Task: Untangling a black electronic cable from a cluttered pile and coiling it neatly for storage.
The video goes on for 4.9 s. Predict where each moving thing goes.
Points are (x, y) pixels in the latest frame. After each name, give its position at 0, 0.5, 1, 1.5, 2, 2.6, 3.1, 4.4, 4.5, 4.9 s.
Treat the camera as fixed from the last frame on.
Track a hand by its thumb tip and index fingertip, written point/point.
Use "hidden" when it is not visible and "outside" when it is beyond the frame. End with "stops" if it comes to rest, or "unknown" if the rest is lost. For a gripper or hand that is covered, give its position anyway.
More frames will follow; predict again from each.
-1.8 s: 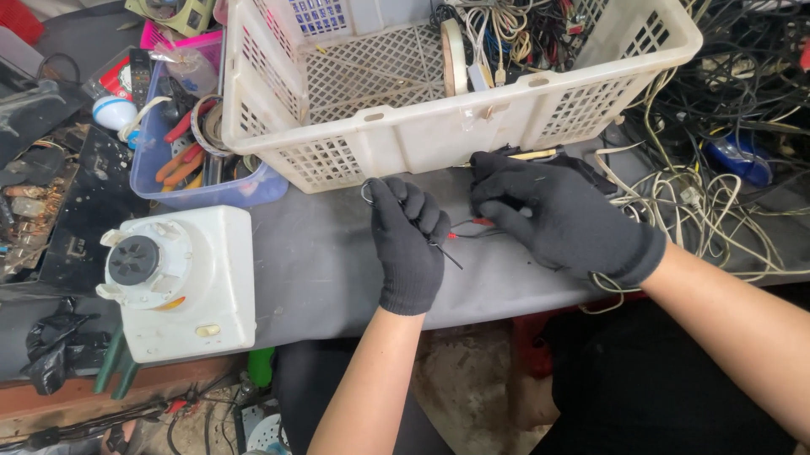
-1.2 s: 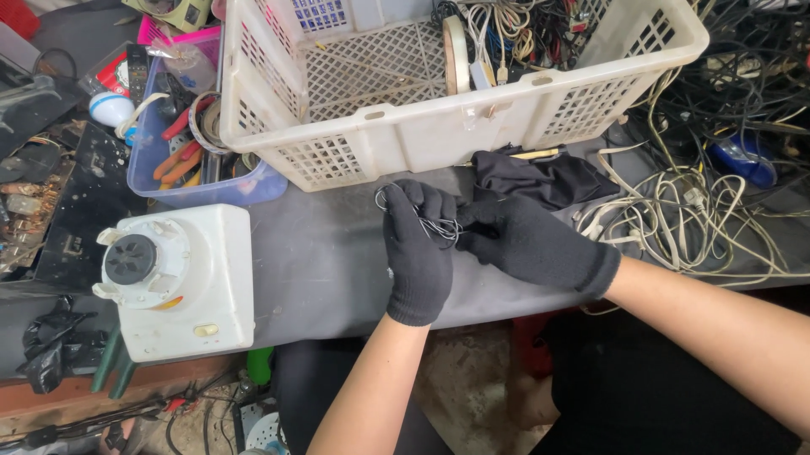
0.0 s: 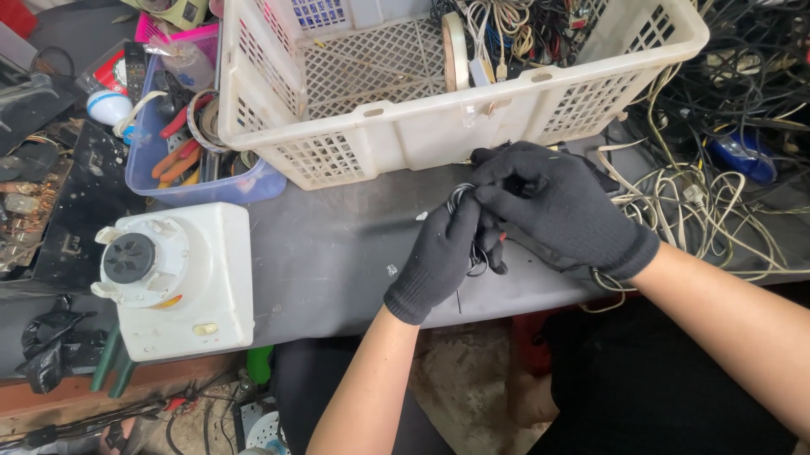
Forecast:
black cable with red plugs: (468, 227) (489, 231) (453, 220) (420, 223) (432, 216) (436, 235) (457, 245) (433, 179) (464, 184) (500, 219)
left hand: (478, 188)/(497, 222) (527, 209)/(527, 245) (444, 175)/(471, 201) (384, 173)/(414, 183) (412, 164)/(442, 199) (344, 189)/(383, 209) (368, 187)/(413, 220) (434, 180)/(449, 209) (459, 182)/(464, 211) (502, 229)/(507, 233)
right hand: (471, 192)/(476, 179) (496, 200)/(511, 186) (474, 188)/(470, 184) (461, 242)/(473, 259) (445, 231)/(450, 239) (440, 239)/(441, 245) (460, 256)/(464, 270) (501, 160)/(493, 160) (500, 177)/(495, 114) (494, 215)/(494, 193)

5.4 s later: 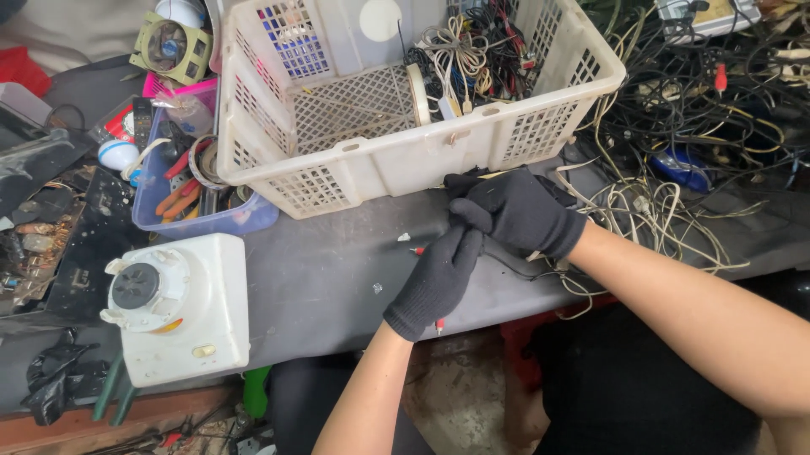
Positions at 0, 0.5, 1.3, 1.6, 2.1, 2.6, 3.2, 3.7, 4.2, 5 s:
black cable with red plugs: (466, 227) (450, 203) (439, 206) (438, 207) (416, 207) (408, 201) (414, 209) (421, 209) (423, 209) (439, 222)
roll of clear tape: (418, 95) (418, 95) (426, 104) (438, 115) (467, 141) (445, 202) (446, 203) (451, 202) (450, 204) (451, 195)
left hand: (474, 237)/(479, 238) (441, 213)/(450, 229) (441, 209)/(445, 231) (441, 209)/(438, 232) (420, 209)/(427, 233) (410, 215)/(424, 214) (415, 225)/(429, 225) (415, 223)/(432, 226) (410, 223)/(431, 227) (437, 222)/(443, 250)
right hand: (447, 207)/(465, 219) (456, 108)/(441, 95) (426, 116)/(436, 122) (430, 131)/(434, 120) (459, 195)/(476, 178) (450, 231)/(452, 213) (444, 226)/(453, 214) (449, 224)/(452, 209) (435, 224)/(440, 209) (447, 216)/(452, 205)

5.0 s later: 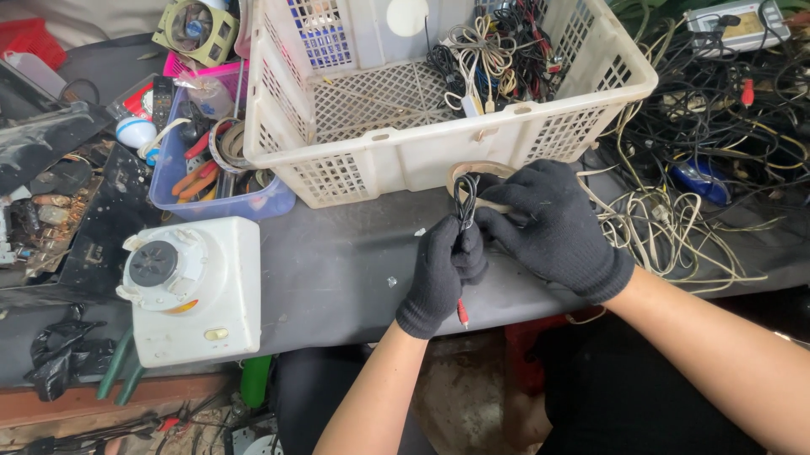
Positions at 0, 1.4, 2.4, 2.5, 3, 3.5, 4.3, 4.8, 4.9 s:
black cable with red plugs: (464, 215) (508, 252) (509, 257) (511, 256) (506, 251) (472, 247) (457, 202) (471, 209) (473, 209)
roll of clear tape: (482, 187) (487, 213) (481, 212) (486, 203) (487, 195) (474, 198) (498, 221) (493, 235) (494, 235)
left hand: (462, 215)/(466, 243) (495, 253)/(484, 281) (502, 252)/(486, 285) (507, 252)/(490, 283) (499, 253)/(494, 283) (472, 236)/(477, 263) (443, 215)/(457, 227) (460, 218)/(473, 236) (460, 217)/(469, 239)
right hand: (477, 209)/(482, 197) (495, 195)/(470, 189) (479, 247)/(475, 229) (478, 247)/(477, 229) (480, 236)/(481, 217) (471, 234)/(488, 212) (492, 255)/(499, 231) (490, 258)/(519, 252) (489, 259)/(522, 257)

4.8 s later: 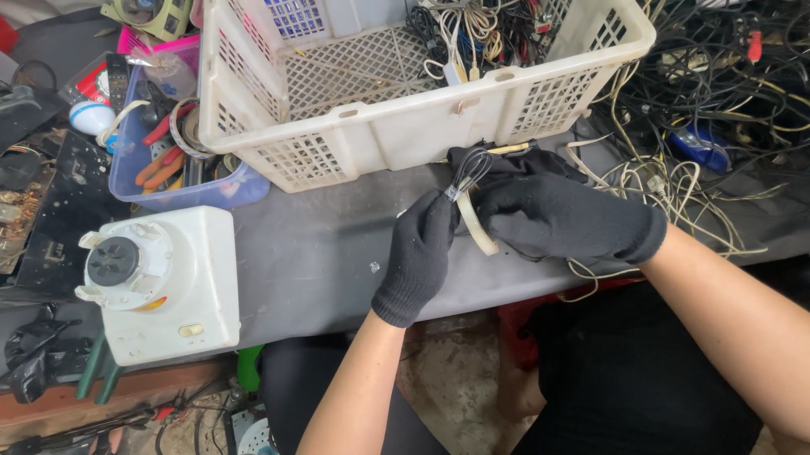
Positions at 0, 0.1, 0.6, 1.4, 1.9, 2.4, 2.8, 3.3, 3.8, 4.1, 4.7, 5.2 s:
black cable with red plugs: (456, 190) (457, 190) (442, 182) (449, 189) (485, 230) (478, 227) (484, 232) (447, 174) (451, 186) (453, 187) (455, 191) (461, 199)
roll of clear tape: (476, 221) (476, 220) (458, 198) (457, 186) (466, 190) (479, 185) (484, 181) (474, 200) (478, 201) (463, 190) (459, 184) (466, 176)
left hand: (443, 200)/(458, 219) (443, 199)/(454, 222) (428, 193)/(442, 215) (443, 198)/(439, 225) (472, 230)/(452, 255) (471, 233)/(469, 257) (471, 232)/(472, 256) (427, 198)/(439, 224) (442, 201)/(442, 223) (438, 199)/(450, 215) (440, 196)/(446, 227) (448, 206)/(448, 238)
right hand: (472, 246)/(503, 239) (472, 247)/(507, 244) (454, 204)/(471, 230) (446, 203)/(473, 221) (485, 228)/(466, 218) (463, 233)/(463, 208) (482, 225)/(477, 206) (462, 222)/(462, 210) (447, 193)/(454, 206) (446, 192)/(457, 217) (452, 186)/(461, 212) (456, 198)/(460, 192)

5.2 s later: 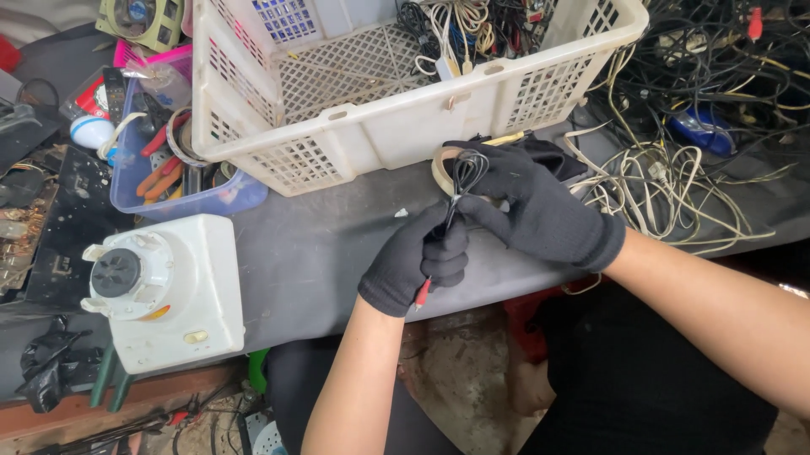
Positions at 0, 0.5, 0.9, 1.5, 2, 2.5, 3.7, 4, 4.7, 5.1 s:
black cable with red plugs: (456, 196) (460, 172) (450, 174) (452, 190) (451, 180) (442, 177) (445, 178) (448, 172) (449, 185) (450, 187)
roll of clear tape: (458, 173) (459, 154) (453, 156) (450, 176) (452, 160) (450, 159) (451, 160) (454, 157) (450, 164) (455, 165)
left hand: (444, 204)/(445, 236) (460, 196)/(452, 169) (444, 189)/(443, 186) (444, 189)/(457, 203) (451, 190)/(444, 179) (433, 188)/(441, 189) (422, 185)/(426, 182) (450, 189)/(437, 180) (437, 185)/(439, 211) (441, 188)/(446, 214)
right hand: (448, 195)/(453, 189) (462, 178)/(470, 182) (450, 177)/(458, 184) (449, 181)/(460, 198) (450, 175)/(464, 191) (443, 176)/(462, 193) (445, 178)/(452, 188) (448, 171)/(459, 194) (449, 186)/(460, 205) (448, 186)/(459, 200)

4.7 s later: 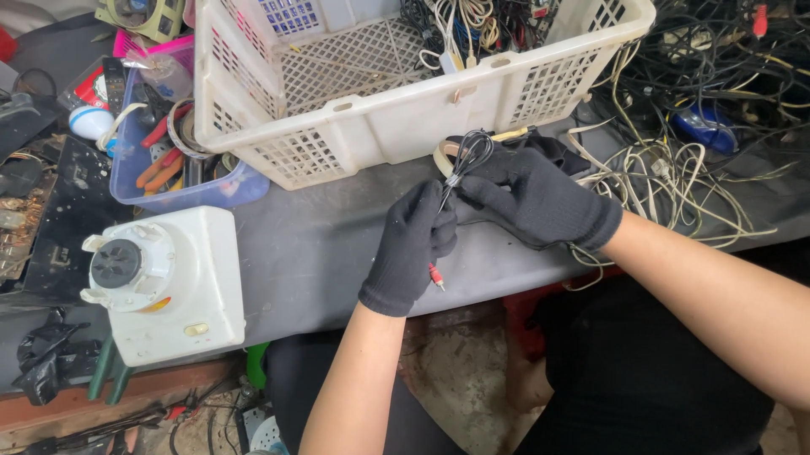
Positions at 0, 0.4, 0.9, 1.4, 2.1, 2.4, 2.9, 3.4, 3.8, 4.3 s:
black cable with red plugs: (453, 181) (454, 183) (453, 163) (436, 168) (454, 190) (457, 181) (437, 193) (459, 192) (451, 188) (449, 141)
roll of clear tape: (454, 159) (459, 160) (457, 166) (455, 172) (448, 172) (463, 158) (469, 157) (469, 145) (467, 128) (466, 29)
left hand: (440, 181)/(442, 207) (445, 183)/(450, 210) (449, 187)/(446, 165) (427, 183)/(427, 183) (440, 194)/(439, 220) (456, 181)/(444, 182) (440, 181)/(434, 188) (465, 192)/(457, 190) (461, 181)/(460, 188) (460, 136)/(460, 134)
right hand: (454, 181)/(464, 200) (452, 181)/(463, 195) (450, 165)/(457, 184) (445, 174)/(449, 191) (453, 189)/(452, 193) (456, 184)/(457, 181) (446, 196)/(452, 172) (463, 177)/(476, 166) (457, 163)/(469, 160) (457, 91)/(468, 65)

